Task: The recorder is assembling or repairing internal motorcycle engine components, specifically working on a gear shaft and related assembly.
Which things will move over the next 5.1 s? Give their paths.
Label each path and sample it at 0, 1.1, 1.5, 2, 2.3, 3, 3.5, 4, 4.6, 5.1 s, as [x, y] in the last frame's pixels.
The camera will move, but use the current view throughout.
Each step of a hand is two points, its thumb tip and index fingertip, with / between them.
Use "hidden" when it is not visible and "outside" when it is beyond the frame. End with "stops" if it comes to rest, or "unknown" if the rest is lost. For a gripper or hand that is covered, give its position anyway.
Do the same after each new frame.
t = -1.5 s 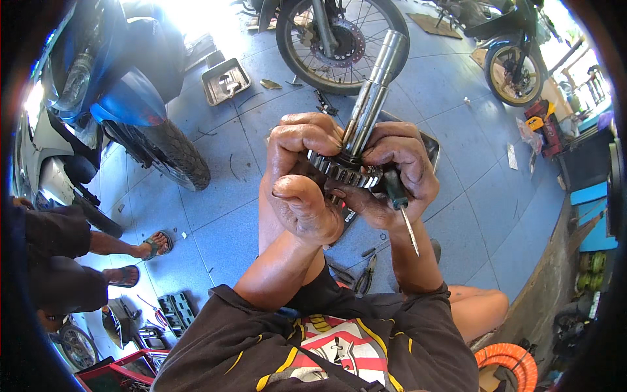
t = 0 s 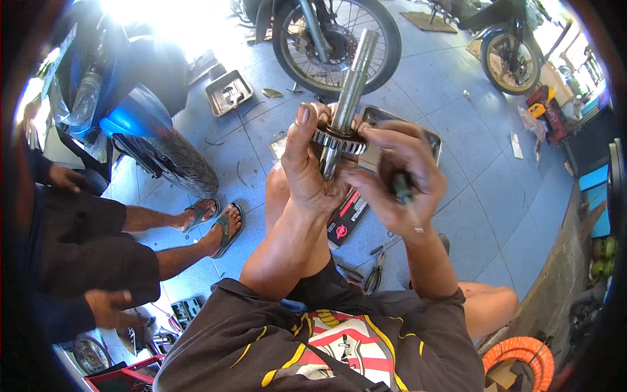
steel shaft with gear: [346, 113] [300, 129] [372, 163] [414, 188] [424, 219] [389, 207] [404, 206] [409, 206] [411, 208] [413, 211]
pliers with green and black handles: [374, 273] [374, 273] [380, 266] [465, 226] [501, 229] [422, 217] [450, 224] [456, 225] [443, 228] [452, 223]
small screwdriver with dark green handle: [406, 196] [416, 262] stops
left hand: [297, 109]/[323, 119] [280, 126]/[306, 124] [353, 163]/[367, 149] [423, 214]/[420, 189] [433, 245]/[427, 221] [398, 238]/[391, 212] [408, 241]/[398, 208] [398, 229]/[393, 207] [393, 230]/[395, 209] [396, 234]/[393, 212]
right hand: [361, 172]/[379, 136] [395, 261]/[409, 257] [376, 276]/[391, 265] [468, 262]/[471, 225] [490, 255]/[513, 218] [438, 271]/[440, 239] [453, 276]/[459, 246] [454, 284]/[456, 249] stops

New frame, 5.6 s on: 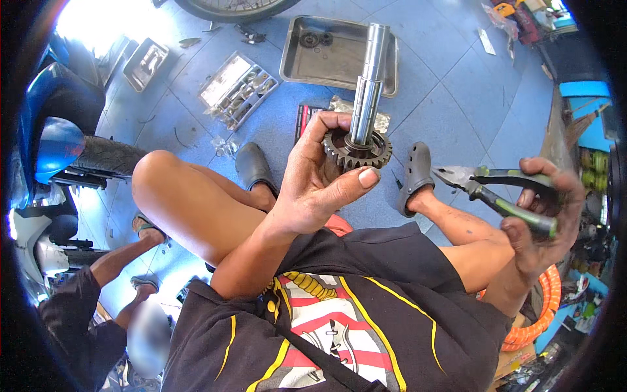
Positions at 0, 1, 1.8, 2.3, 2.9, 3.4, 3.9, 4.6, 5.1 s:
steel shaft with gear: [363, 116] [380, 149] [360, 144] [350, 143] [346, 167] [380, 143] [384, 133] [383, 141] [378, 139]
pliers with green and black handles: [487, 186] [482, 185] [484, 179] [494, 176] [492, 179] [510, 176] [472, 189] [460, 188] [422, 195]
left hand: [371, 176]/[353, 124] [343, 141]/[392, 163] [340, 138]/[384, 173] [336, 141]/[374, 177] [335, 140]/[378, 187] [327, 129]/[371, 135] [391, 174]/[347, 123] [379, 168]/[337, 114] [380, 166]/[342, 120]
right hand: [505, 225]/[544, 159] [565, 258]/[608, 171] [560, 228]/[606, 159] [547, 222]/[588, 159] [545, 187]/[571, 127] [579, 229]/[605, 174] [556, 299]/[606, 248] [535, 295]/[601, 235] [454, 335]/[560, 234]

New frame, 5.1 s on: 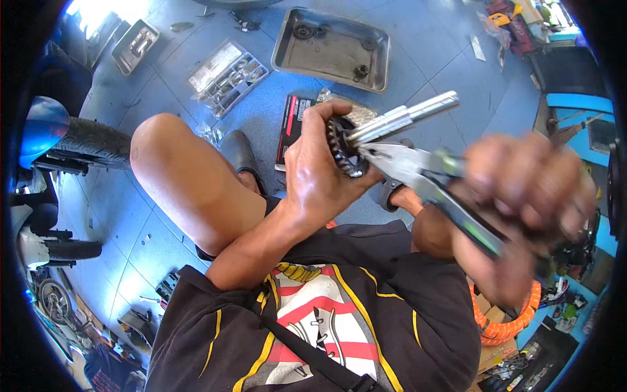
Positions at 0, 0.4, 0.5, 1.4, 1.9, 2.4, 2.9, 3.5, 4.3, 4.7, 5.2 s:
steel shaft with gear: [377, 129] [378, 130] [377, 126] [389, 137] [370, 115] [397, 131] [396, 125] [399, 133] [401, 134] [401, 134] [400, 124]
pliers with green and black handles: [439, 176] [419, 172] [436, 161] hidden hidden hidden hidden hidden [387, 200] stops
left hand: [376, 156]/[344, 107] [374, 151]/[340, 106] [372, 149]/[341, 104] [396, 197]/[367, 111] [382, 157]/[330, 102] [401, 189]/[354, 103] [406, 184]/[359, 100] [398, 200]/[362, 118] [371, 165]/[382, 110] [334, 132]/[403, 141] [376, 160]/[354, 98]
right hand: [470, 310]/[560, 212] [484, 273]/[579, 206] [497, 265]/[579, 197] [347, 130]/[351, 127] [423, 93]/[423, 84] [418, 117]/[425, 89] [421, 108]/[422, 87] [419, 106]/[419, 92] [407, 108]/[419, 102] [409, 103]/[424, 104] [427, 121]/[431, 98]

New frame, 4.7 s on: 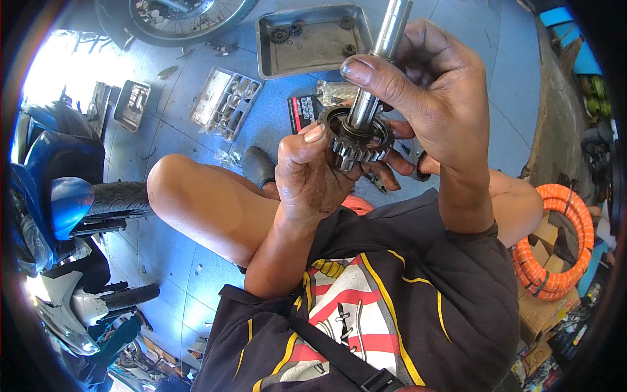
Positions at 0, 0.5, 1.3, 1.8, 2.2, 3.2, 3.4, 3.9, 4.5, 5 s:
steel shaft with gear: [366, 103] [363, 93] [340, 113] [341, 128] [301, 108] [271, 95] [278, 107] [307, 97] [329, 104] [321, 106]
pliers with green and black handles: [374, 179] [374, 179] [374, 179] [374, 179] [374, 179] [383, 153] [401, 70] [407, 51] [396, 93] [392, 108]
left hand: [293, 127]/[381, 109] [355, 138]/[319, 85] [326, 139]/[304, 100] [319, 135]/[313, 104] [255, 108]/[310, 83] [319, 129]/[279, 89] [335, 139]/[290, 99] [314, 146]/[307, 96] [372, 143]/[323, 100] [361, 143]/[315, 104]
right hand: [357, 69]/[377, 63] [383, 79]/[378, 54] [360, 143]/[379, 77] [358, 151]/[359, 93] [313, 69]/[283, 39] [372, 129]/[377, 116] [430, 42]/[415, 11] unknown

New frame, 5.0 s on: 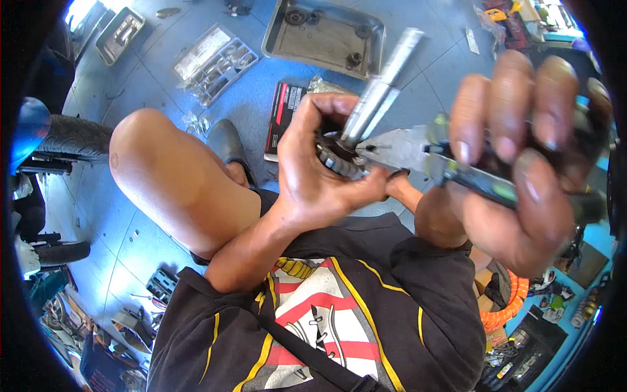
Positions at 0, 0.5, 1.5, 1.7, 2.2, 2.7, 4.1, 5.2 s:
steel shaft with gear: [364, 116] [368, 111] [391, 123] [385, 118] [393, 122] [403, 126] [412, 167] [313, 88]
pliers with green and black handles: [443, 154] [527, 163] [454, 166] [523, 161] [451, 133] [479, 129] [437, 175] [422, 117]
left hand: [392, 168]/[357, 111] [379, 165]/[356, 104] [385, 174]/[373, 116] [399, 184]/[368, 110] [404, 193]/[374, 111] [368, 166]/[367, 106] [402, 192]/[361, 110] [345, 131]/[319, 87]
right hand: [549, 196]/[587, 138] [584, 234]/[607, 193] [532, 186]/[579, 126] unknown

